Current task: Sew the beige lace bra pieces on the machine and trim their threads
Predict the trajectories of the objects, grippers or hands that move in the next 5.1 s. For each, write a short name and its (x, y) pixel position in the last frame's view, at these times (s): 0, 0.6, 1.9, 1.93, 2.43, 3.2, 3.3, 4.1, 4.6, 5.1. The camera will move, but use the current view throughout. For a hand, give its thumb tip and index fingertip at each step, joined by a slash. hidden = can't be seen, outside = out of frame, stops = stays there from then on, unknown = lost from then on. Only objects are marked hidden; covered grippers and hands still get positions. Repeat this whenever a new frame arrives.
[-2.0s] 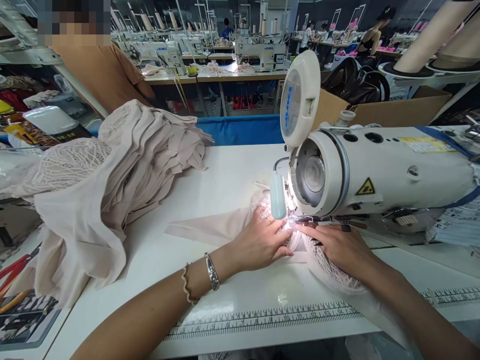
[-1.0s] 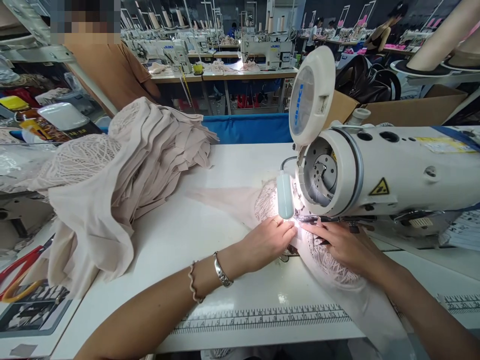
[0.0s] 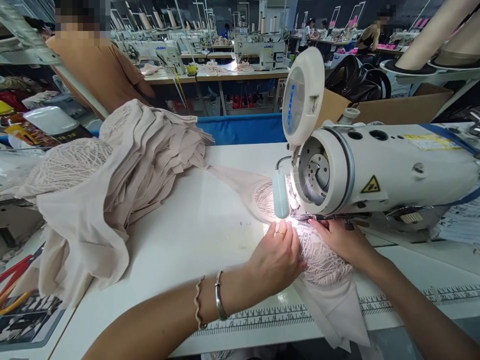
beige lace bra piece: (295, 226) (294, 228) (289, 231) (289, 231) (285, 221) (273, 210) (272, 209) (268, 203) (267, 203) (265, 201)
thread snips with black blades: hidden hidden (313, 241) (314, 241) (323, 244) (322, 250) hidden hidden hidden hidden
left hand: (309, 262)/(295, 230) (296, 252)/(299, 233) (277, 226)/(289, 223) (277, 225)/(289, 224) (300, 252)/(296, 249) (283, 231)/(283, 242) (283, 231)/(285, 239) (283, 232)/(285, 238) (288, 235)/(283, 239) (291, 243)/(296, 243)
right hand: (311, 219)/(313, 223) (312, 222)/(314, 225) (322, 235)/(298, 223) (322, 236)/(297, 223) (325, 236)/(303, 232) (325, 235)/(298, 235) (325, 235)/(296, 233) (322, 233)/(298, 234) (325, 236)/(297, 236) (322, 233)/(295, 229)

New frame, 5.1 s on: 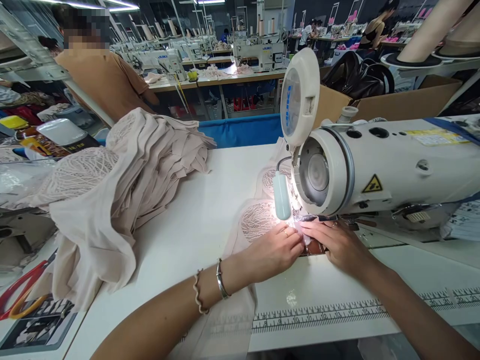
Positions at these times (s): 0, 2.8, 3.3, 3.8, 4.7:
beige lace bra piece: (267, 202) (257, 186) stops
beige lace bra piece: (103, 184) hidden hidden outside (280, 304)
thread snips with black blades: hidden (350, 267) (354, 268) (336, 281) (299, 309)
right hand: (326, 233)/(299, 230) (339, 261)/(342, 272) (344, 264)/(343, 267) outside (278, 311)/(300, 323)

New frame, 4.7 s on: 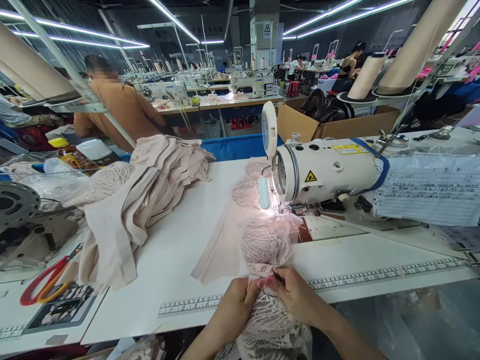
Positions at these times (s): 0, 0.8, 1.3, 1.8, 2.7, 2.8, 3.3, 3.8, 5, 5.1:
beige lace bra piece: (264, 275) (254, 281) (258, 277) (273, 268) (304, 258) (305, 258) (300, 269) stops
thread snips with black blades: (277, 277) (262, 291) (275, 282) (292, 270) (307, 239) (300, 230) (296, 231) (290, 236) stops
right hand: (260, 276)/(279, 290) (251, 287)/(269, 302) (263, 278)/(283, 293) (296, 270)/(292, 276) (322, 235)/(315, 243) (307, 227)/(299, 230) (292, 228)/(295, 232) (300, 233)/(282, 220) stops

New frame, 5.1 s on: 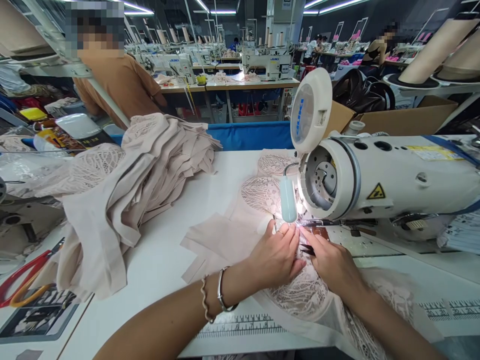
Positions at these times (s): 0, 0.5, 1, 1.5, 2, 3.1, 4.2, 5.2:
beige lace bra piece: (319, 292) (324, 292) (312, 276) (303, 279) (307, 269) (307, 264) (311, 258) (309, 248)
thread snips with black blades: (307, 250) (316, 246) (307, 242) (327, 284) (317, 256) (326, 257) (331, 257) (326, 248)
left hand: (306, 259)/(300, 231) (304, 264)/(308, 248) (289, 244)/(294, 250) (304, 265)/(295, 256) (306, 266)/(301, 258) (306, 262)/(292, 249) (307, 261)/(298, 244) (307, 254)/(297, 239)
right hand: (320, 250)/(299, 228) (318, 245)/(309, 235) (318, 238)/(301, 233) (320, 269)/(328, 282) (328, 255)/(299, 230) (337, 249)/(306, 238) (341, 252)/(307, 239) (338, 243)/(306, 232)

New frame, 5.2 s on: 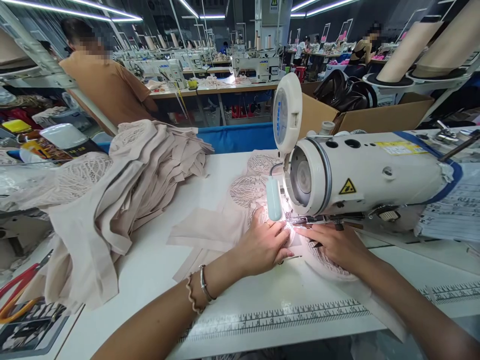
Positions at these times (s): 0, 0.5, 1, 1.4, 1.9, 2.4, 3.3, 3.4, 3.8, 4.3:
beige lace bra piece: (252, 182) (250, 179) (207, 174) (196, 178) (95, 210) outside outside outside outside hidden
beige lace bra piece: (300, 245) (298, 240) (296, 236) stops
thread snips with black blades: (317, 244) (337, 228) (271, 290) (236, 210) (264, 248) (298, 343) outside outside outside outside
left hand: (296, 251)/(287, 237) (262, 202)/(262, 195) (163, 152)/(189, 148) (147, 150)/(180, 146) unknown
right hand: (327, 238)/(297, 230) (329, 227)/(325, 220) (259, 279)/(264, 309) (237, 189)/(238, 202) (248, 235)/(243, 262) (277, 354)/outside outside outside outside outside

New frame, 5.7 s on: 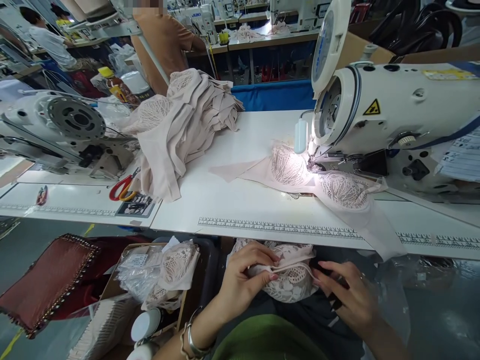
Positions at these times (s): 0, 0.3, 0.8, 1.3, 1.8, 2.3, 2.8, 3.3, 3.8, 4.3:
beige lace bra piece: (289, 274) (295, 272) (294, 268) (293, 264) (298, 290) (305, 288) (307, 290) (303, 282) stops
thread snips with black blades: hidden (325, 276) (341, 274) (360, 271) (350, 275) (338, 278) (334, 274) (332, 269) (330, 265) hidden
left hand: (280, 273)/(277, 273) (290, 300)/(286, 301) (267, 255)/(261, 253) (264, 249)/(263, 250) (285, 279)/(285, 258) (304, 269)/(295, 279) (315, 270)/(309, 274) (306, 260)/(306, 269) stops

